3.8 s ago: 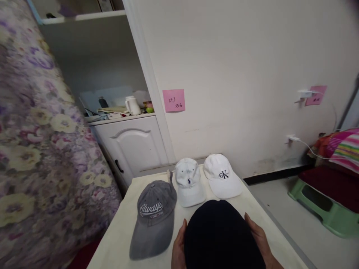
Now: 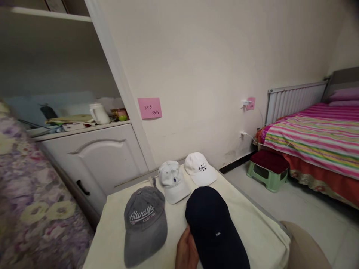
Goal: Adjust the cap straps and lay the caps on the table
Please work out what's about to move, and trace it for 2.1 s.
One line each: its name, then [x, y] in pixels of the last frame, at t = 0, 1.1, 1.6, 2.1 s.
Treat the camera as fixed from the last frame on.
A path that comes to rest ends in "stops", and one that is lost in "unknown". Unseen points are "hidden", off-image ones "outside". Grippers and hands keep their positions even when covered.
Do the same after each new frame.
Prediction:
black baseball cap: [214, 228] hidden hidden [238, 210]

